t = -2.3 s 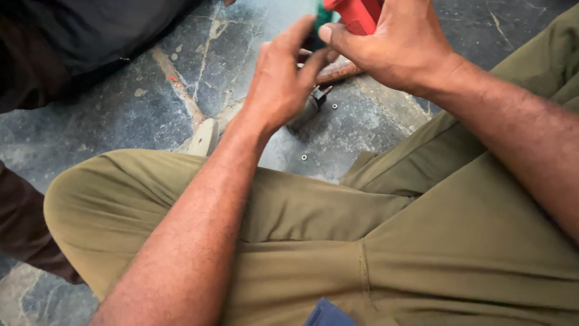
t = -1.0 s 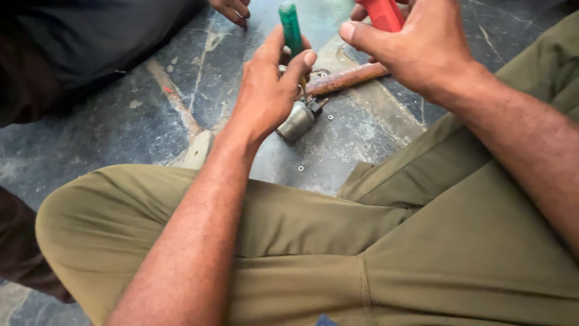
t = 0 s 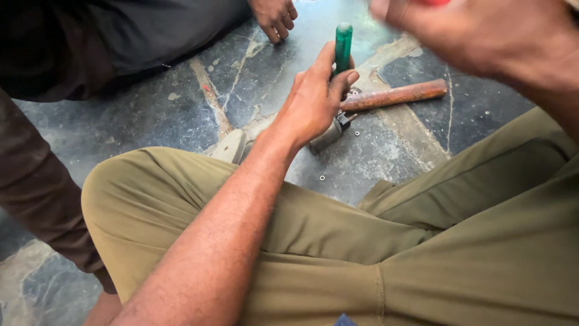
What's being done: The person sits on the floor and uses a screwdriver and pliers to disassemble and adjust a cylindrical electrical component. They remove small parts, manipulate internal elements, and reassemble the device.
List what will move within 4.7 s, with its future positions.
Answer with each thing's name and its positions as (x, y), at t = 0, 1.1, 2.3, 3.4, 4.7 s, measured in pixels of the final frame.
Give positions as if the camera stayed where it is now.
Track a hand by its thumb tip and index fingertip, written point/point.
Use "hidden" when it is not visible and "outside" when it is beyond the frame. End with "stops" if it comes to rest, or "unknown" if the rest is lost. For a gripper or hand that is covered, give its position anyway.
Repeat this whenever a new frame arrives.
green-handled screwdriver: (342, 69) (343, 71) (326, 73) (335, 75) (350, 77)
red-handled pliers: hidden (410, 37) (413, 75) (400, 49) (394, 125)
left hand: (351, 74)/(344, 65) (353, 76)/(345, 63) (341, 71)/(334, 68) (345, 75)/(340, 69) (356, 92)/(351, 79)

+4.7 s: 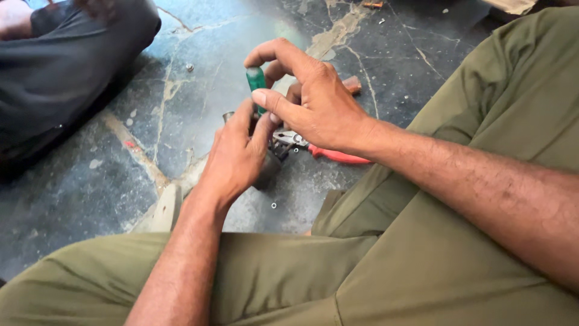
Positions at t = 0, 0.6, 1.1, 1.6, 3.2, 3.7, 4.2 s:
green-handled screwdriver: (261, 109) (266, 104) (281, 79) (303, 60) (247, 118) (247, 119) (213, 122)
cylindrical metal solenoid: (270, 163) (273, 150) (245, 119) (256, 137) (253, 180) stops
left hand: (274, 120)/(267, 106) (291, 164)/(274, 132) (272, 125)/(239, 105) (293, 137)/(252, 100) (247, 126)/(245, 124) (248, 129)/(244, 129) (221, 122)/(225, 125)
right hand: (260, 100)/(251, 62) (260, 113)/(256, 81) (275, 63)/(282, 42) (288, 68)/(290, 54) unknown

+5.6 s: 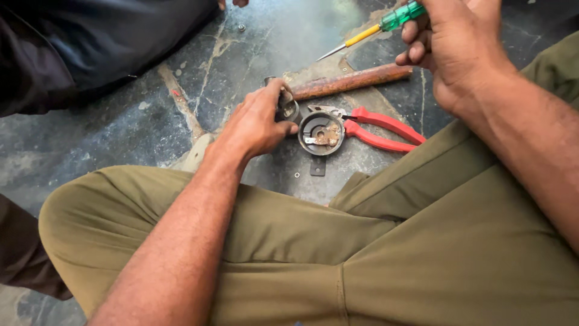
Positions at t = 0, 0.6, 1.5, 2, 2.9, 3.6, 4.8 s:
green-handled screwdriver: (382, 26) (368, 44) (377, 18) (391, 26) (376, 29) (358, 56) (348, 84)
round black horn with bracket: (320, 133) (320, 133) (327, 133) (281, 75) (329, 77) (331, 111) (282, 75)
left hand: (293, 131)/(285, 94) (297, 161)/(263, 161) (340, 157)/(335, 105) (243, 44)/(280, 39) (341, 86)/(345, 79) (350, 138)/(354, 109) (313, 79)/(296, 62)
right hand: outside/(420, 3) (390, 5)/(392, 20) (400, 20)/(392, 25) (377, 28)/(373, 25) (347, 59)/(347, 37) (337, 97)/(327, 58) (345, 76)/(324, 71)

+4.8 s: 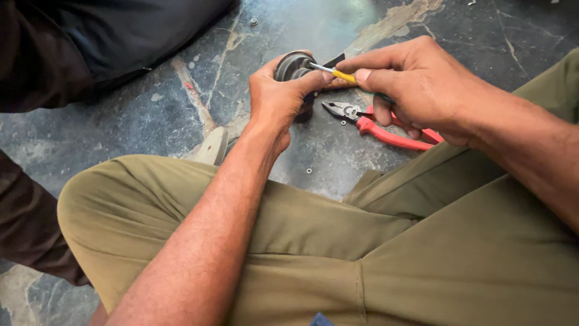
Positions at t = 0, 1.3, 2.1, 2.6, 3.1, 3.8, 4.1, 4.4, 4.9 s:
green-handled screwdriver: (364, 82) (366, 92) (376, 137) (361, 137) (356, 135) (354, 134) (353, 127) (381, 110) (386, 53)
round black horn with bracket: (297, 72) (303, 81) (319, 143) (317, 148) (316, 148) (315, 147) (312, 148) (317, 133) (335, 79)
left hand: (328, 77)/(311, 60) (328, 94)/(311, 77) (341, 147)/(322, 138) (343, 150)/(320, 146) (342, 148)/(312, 140) (338, 149)/(317, 138) (338, 149)/(316, 138) (340, 143)/(325, 128) (353, 90)/(335, 60)
right hand: (362, 74)/(340, 69) (360, 97)/(337, 83) (358, 130)/(344, 130) (357, 131)/(339, 130) (356, 133)/(341, 132) (372, 140)/(341, 134) (374, 129)/(343, 126) (387, 116)/(372, 105) (349, 72)/(355, 71)

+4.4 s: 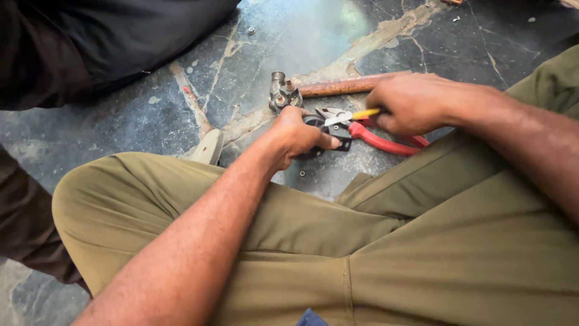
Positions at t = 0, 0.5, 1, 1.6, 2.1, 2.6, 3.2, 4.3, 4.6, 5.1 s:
green-handled screwdriver: (376, 111) (381, 55) (381, 77) (322, 181) stops
red-handled pliers: (364, 127) (364, 127) (364, 127) (361, 118) (340, 110) (345, 82) (324, 105) (324, 145) (308, 141) (327, 123)
round black horn with bracket: (314, 136) (332, 84) (306, 61) (290, 52) (240, 67) (254, 58) (274, 54) (267, 55) (271, 52) (280, 55)
left hand: (336, 146)/(321, 131) (349, 95)/(332, 65) (331, 77)/(301, 42) (284, 20)/(301, 30) (211, 28)/(243, 28) (218, 13)/(259, 27) (248, 14)/(280, 25) (243, 13)/(277, 26) (246, 18)/(278, 27) (263, 18)/(290, 30)
right hand: (381, 121)/(367, 110) (345, 77)/(351, 76) (356, 90)/(348, 84) (365, 147)/(359, 96) (337, 121)/(348, 113) (373, 108)/(350, 100) (353, 98)/(314, 126) (311, 155)/(310, 175) (320, 144)/(289, 154) (341, 101)/(306, 121)

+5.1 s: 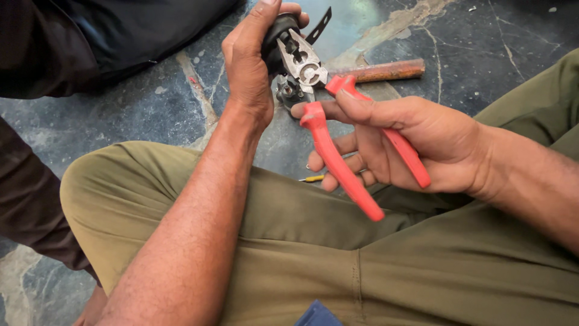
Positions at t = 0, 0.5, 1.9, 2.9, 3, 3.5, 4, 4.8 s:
red-handled pliers: (331, 105) (336, 111) (399, 25) (396, 78) (393, 88) (394, 119) (426, 59) (411, 65)
round black horn with bracket: (283, 41) (285, 45) (263, 47) (262, 60) (263, 61) (268, 66) stops
left hand: (266, 1)/(295, 14) (278, 2)/(302, 17) (216, 5)/(264, 15) (221, 24)/(262, 28) (224, 26)/(264, 31) (229, 28)/(267, 36) stops
right hand: (347, 89)/(309, 110) (340, 104)/(318, 149) (399, 24)/(369, 20) (377, 95)/(381, 62) (377, 105)/(383, 71) (391, 139)/(391, 110) (400, 61)/(406, 52) (391, 67)/(404, 47)

